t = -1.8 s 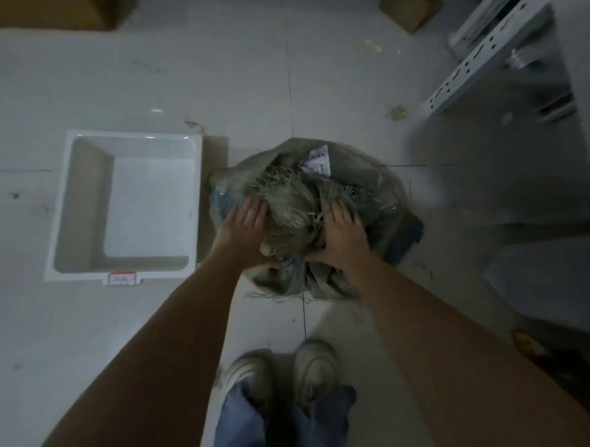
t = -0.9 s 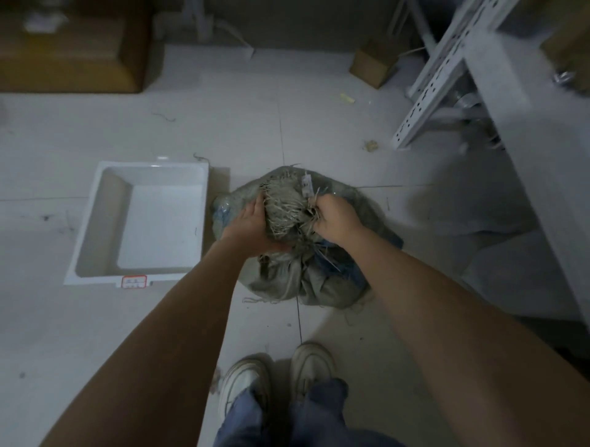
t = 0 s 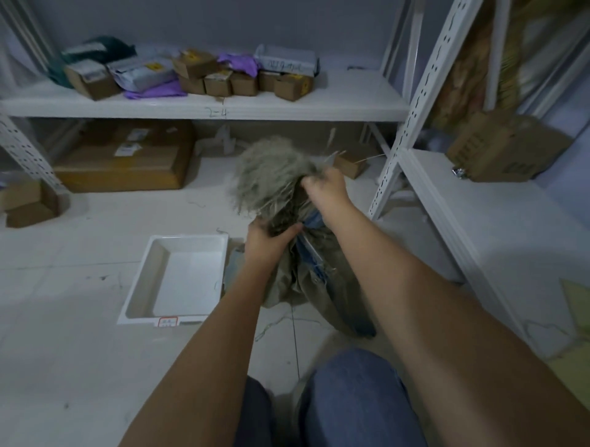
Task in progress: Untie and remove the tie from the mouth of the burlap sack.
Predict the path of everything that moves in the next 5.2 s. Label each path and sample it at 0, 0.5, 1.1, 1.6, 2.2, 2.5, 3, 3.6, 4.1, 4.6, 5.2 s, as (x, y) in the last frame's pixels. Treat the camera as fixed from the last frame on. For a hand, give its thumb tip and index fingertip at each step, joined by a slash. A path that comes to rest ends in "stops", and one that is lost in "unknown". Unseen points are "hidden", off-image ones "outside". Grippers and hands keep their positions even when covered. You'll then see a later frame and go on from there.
gray-green woven sack with blue stripe: (302, 244) (295, 250) (289, 265) (285, 244) (281, 247) (279, 258) (272, 245) (283, 249) (284, 235) (290, 236) (294, 233)
thin white zip tie: hidden hidden hidden (305, 208) (306, 215) (301, 212) (293, 199) (294, 195) (297, 191) (292, 184) (293, 183)
left hand: (304, 227)/(285, 223) (314, 232)/(295, 207) (304, 190)/(277, 193) (295, 217)/(281, 227) (304, 205)/(307, 165) (302, 211)/(281, 164) (295, 200)/(284, 163) (289, 194)/(289, 183) (289, 189)/(289, 181) (287, 184)/(288, 178) (286, 182)/(288, 179)
right hand: (303, 181)/(298, 176) (306, 174)/(297, 166) (279, 241)/(279, 223) (313, 203)/(314, 200) (297, 226)/(297, 222) (303, 216)/(315, 207) (294, 203)/(291, 193) (288, 200)/(287, 182) (292, 191)/(292, 185) stops

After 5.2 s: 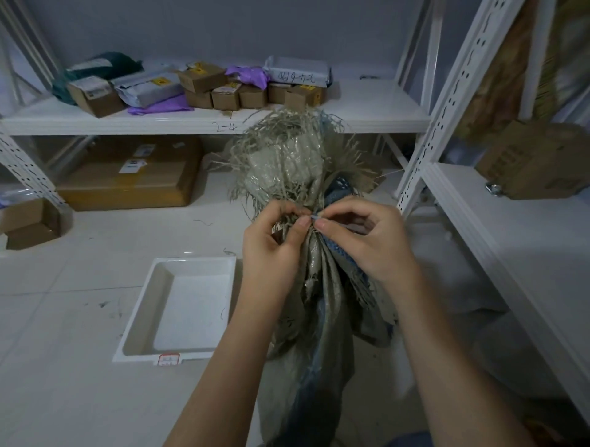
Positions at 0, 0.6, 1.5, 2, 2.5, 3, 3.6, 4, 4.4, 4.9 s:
gray-green woven sack with blue stripe: (318, 281) (321, 280) (310, 271) (308, 280) (309, 279) (300, 330) (300, 368) (293, 337) (287, 332) (287, 330)
thin white zip tie: (315, 218) (318, 216) (310, 206) (330, 216) (308, 208) (307, 275) (299, 315) (278, 292) (254, 293) (225, 285)
left hand: (307, 215)/(310, 213) (309, 212)/(312, 212) (286, 200)/(287, 205) (315, 213)/(320, 220) (293, 218)/(297, 219) (297, 279)/(300, 283) (291, 319)/(292, 326) (274, 276)/(280, 283) (237, 280)/(242, 286) (215, 270)/(222, 273)
right hand: (314, 222)/(315, 215) (317, 220)/(317, 210) (324, 216)/(325, 209) (306, 234)/(331, 201) (323, 221)/(349, 201) (304, 283)/(317, 270) (302, 329)/(319, 316) (302, 305)/(320, 291) (309, 302)/(316, 302) (268, 282)/(262, 295)

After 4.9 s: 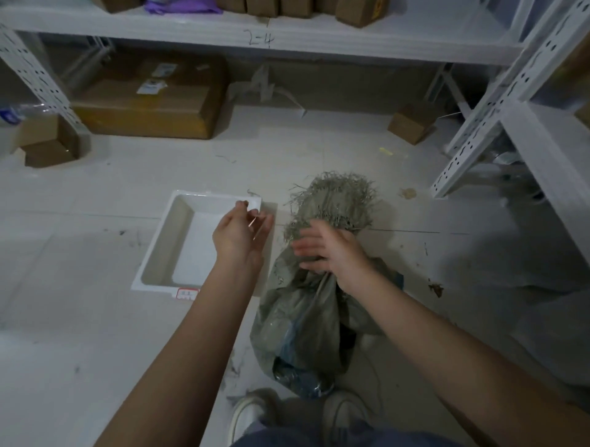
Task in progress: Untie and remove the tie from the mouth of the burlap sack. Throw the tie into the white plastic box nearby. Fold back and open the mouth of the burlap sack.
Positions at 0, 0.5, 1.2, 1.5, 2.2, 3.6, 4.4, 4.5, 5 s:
gray-green woven sack with blue stripe: (313, 295) (313, 295) (313, 295) (313, 295) (313, 295) (328, 243) (375, 278) (373, 273) (382, 256)
thin white zip tie: (254, 220) (252, 222) (210, 250) (223, 248) (208, 280) hidden hidden hidden hidden
left hand: (244, 201)/(253, 205) (240, 213)/(244, 213) (203, 251)/(206, 252) (194, 272)/(197, 270) (189, 265)/(185, 267) (333, 156)/(328, 134) (390, 231)/(402, 247) (382, 237)/(396, 246) (344, 214)/(366, 214)
right hand: (306, 223)/(298, 236) (260, 210)/(255, 211) (212, 247)/(208, 252) (217, 263)/(214, 264) (219, 269)/(217, 271) (332, 136)/(345, 115) (400, 206)/(392, 227) (390, 210)/(389, 230) (467, 227)/(447, 209)

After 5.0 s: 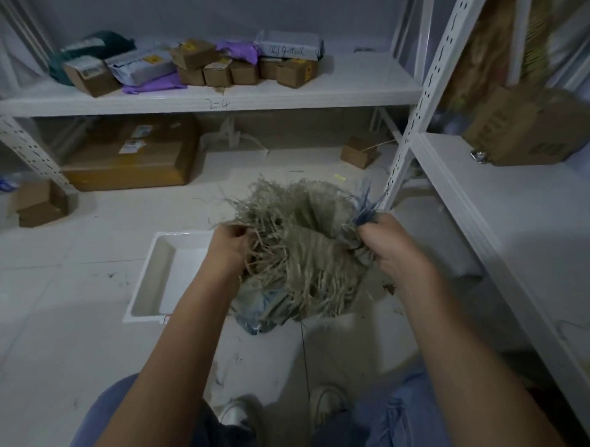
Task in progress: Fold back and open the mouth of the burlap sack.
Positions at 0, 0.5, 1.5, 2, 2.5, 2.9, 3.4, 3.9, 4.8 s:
gray-green woven sack with blue stripe: (297, 258) (306, 248) (327, 306) (294, 313) (270, 303) (264, 306) (287, 320) (272, 310) (288, 324)
left hand: (262, 232)/(270, 230) (215, 250)/(224, 246) (247, 223)/(250, 232) (240, 224)/(244, 239) (235, 232)/(225, 239) (217, 222)/(196, 234) (277, 248)/(277, 249) (247, 227)/(249, 229) (233, 254)/(221, 259)
right hand: (354, 231)/(344, 221) (399, 210)/(386, 201) (373, 216)/(369, 216) (312, 205)/(341, 186) (272, 287)/(290, 245) (297, 246)/(295, 248) (296, 226)/(304, 231) (286, 272)/(312, 247) (326, 254)/(329, 270)

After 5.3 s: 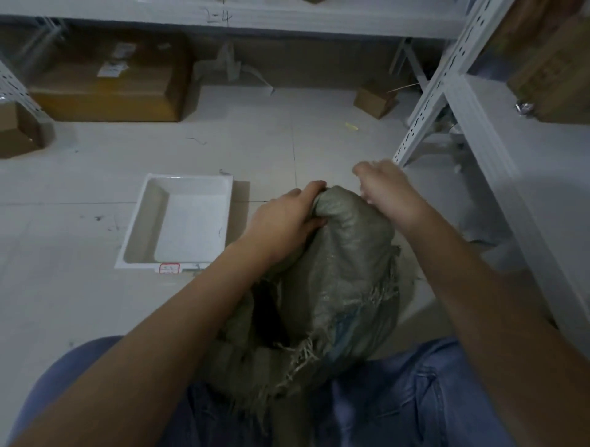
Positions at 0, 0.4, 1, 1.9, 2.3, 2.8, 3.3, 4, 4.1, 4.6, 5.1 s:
gray-green woven sack with blue stripe: (309, 295) (307, 265) (288, 260) (296, 272) (297, 249) (298, 252) (311, 261) (309, 261) (309, 267) (319, 279) (307, 279)
left hand: (330, 212)/(327, 174) (318, 183)/(295, 155) (220, 204)/(220, 173) (252, 188)/(266, 189) (248, 188)/(256, 196) (291, 212)/(299, 179) (264, 185)/(274, 192) (255, 219)/(265, 222) (254, 223)/(268, 224) (316, 259)/(324, 217) (300, 240)/(304, 211)
right hand: (355, 165)/(355, 185) (298, 226)/(344, 165) (364, 205)/(351, 207) (323, 168)/(347, 164) (338, 217)/(335, 206) (328, 218)/(318, 210) (335, 212)/(345, 193) (351, 193)/(347, 200) (343, 205)/(339, 208) (323, 215)/(319, 220) (346, 251)/(340, 242)

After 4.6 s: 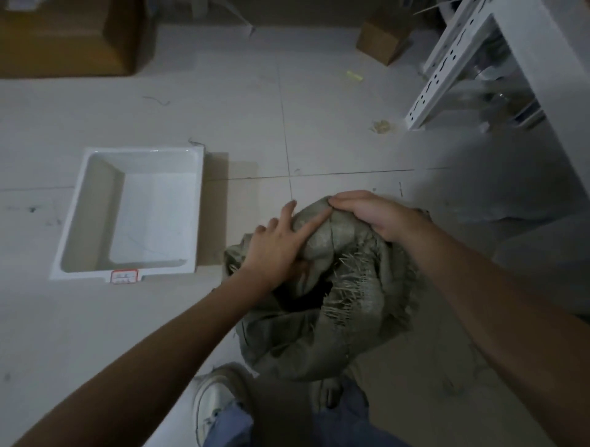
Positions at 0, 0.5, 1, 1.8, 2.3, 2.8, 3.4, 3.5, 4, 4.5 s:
gray-green woven sack with blue stripe: (323, 290) (306, 290) (301, 290) (303, 282) (293, 278) (324, 271) (320, 243) (315, 243) (320, 245) (314, 239)
left hand: (317, 263)/(327, 204) (294, 239)/(298, 197) (261, 230)/(255, 219) (260, 231)/(239, 213) (301, 304)/(284, 298) (280, 338)/(276, 333) (272, 247)/(289, 220) (253, 246)/(276, 216) (304, 270)/(301, 224) (271, 258)/(282, 228)
right hand: (326, 200)/(320, 207) (357, 247)/(348, 234) (372, 216)/(372, 221) (366, 232)/(355, 237) (313, 272)/(302, 264) (344, 222)/(358, 194) (332, 294)/(325, 261) (349, 297)/(337, 265) (321, 255)/(309, 220) (326, 255)/(329, 221)

